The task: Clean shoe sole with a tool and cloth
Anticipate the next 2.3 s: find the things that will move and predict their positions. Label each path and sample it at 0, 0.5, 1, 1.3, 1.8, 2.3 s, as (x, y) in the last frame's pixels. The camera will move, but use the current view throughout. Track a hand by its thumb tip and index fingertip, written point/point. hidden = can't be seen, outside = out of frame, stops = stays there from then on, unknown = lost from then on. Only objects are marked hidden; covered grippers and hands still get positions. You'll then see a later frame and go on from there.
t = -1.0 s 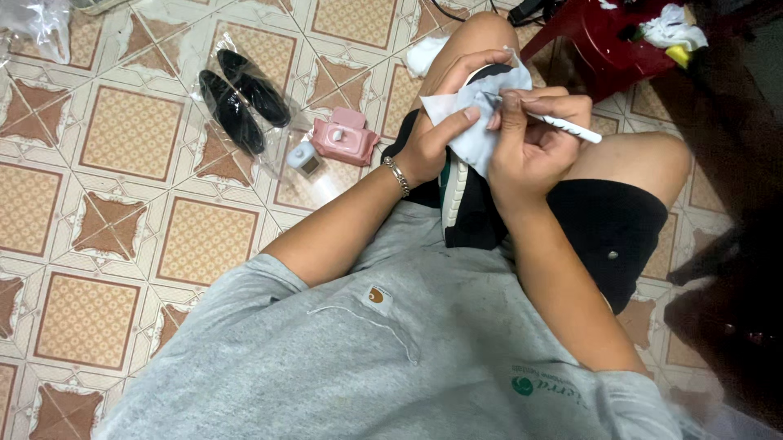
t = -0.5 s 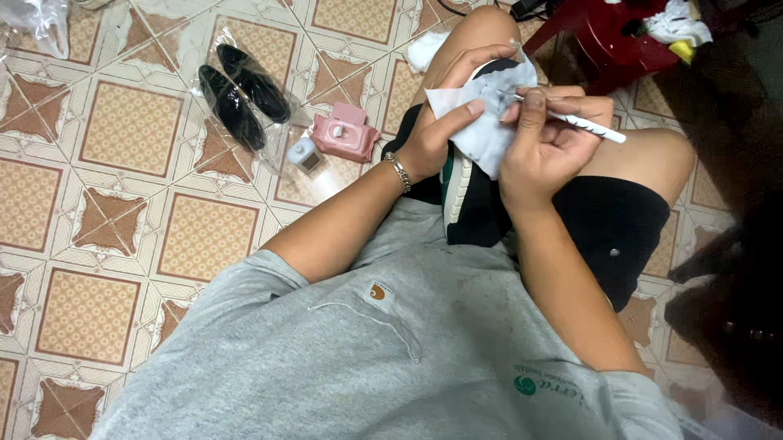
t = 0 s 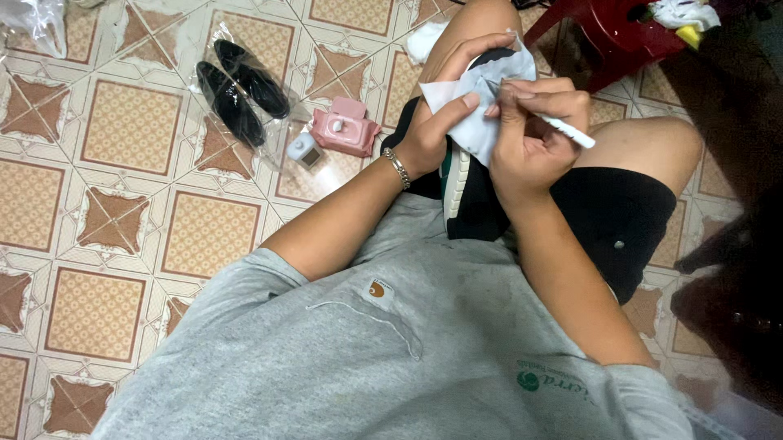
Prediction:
white-handled cleaning tool: (547, 117) (548, 101) (558, 113) (544, 107) (554, 107) (575, 116)
white cleaning wipe: (477, 101) (478, 100) (483, 100) (477, 97) (488, 108) (493, 110)
left hand: (477, 94)/(508, 40) (475, 94)/(505, 44) (481, 94)/(512, 43) (479, 90)/(504, 42) (487, 98)/(498, 30) (490, 97)/(502, 84)
right hand: (511, 87)/(529, 102) (504, 77)/(517, 91) (523, 79)/(540, 97) (506, 79)/(517, 91) (546, 63)/(571, 22) (539, 78)/(544, 90)

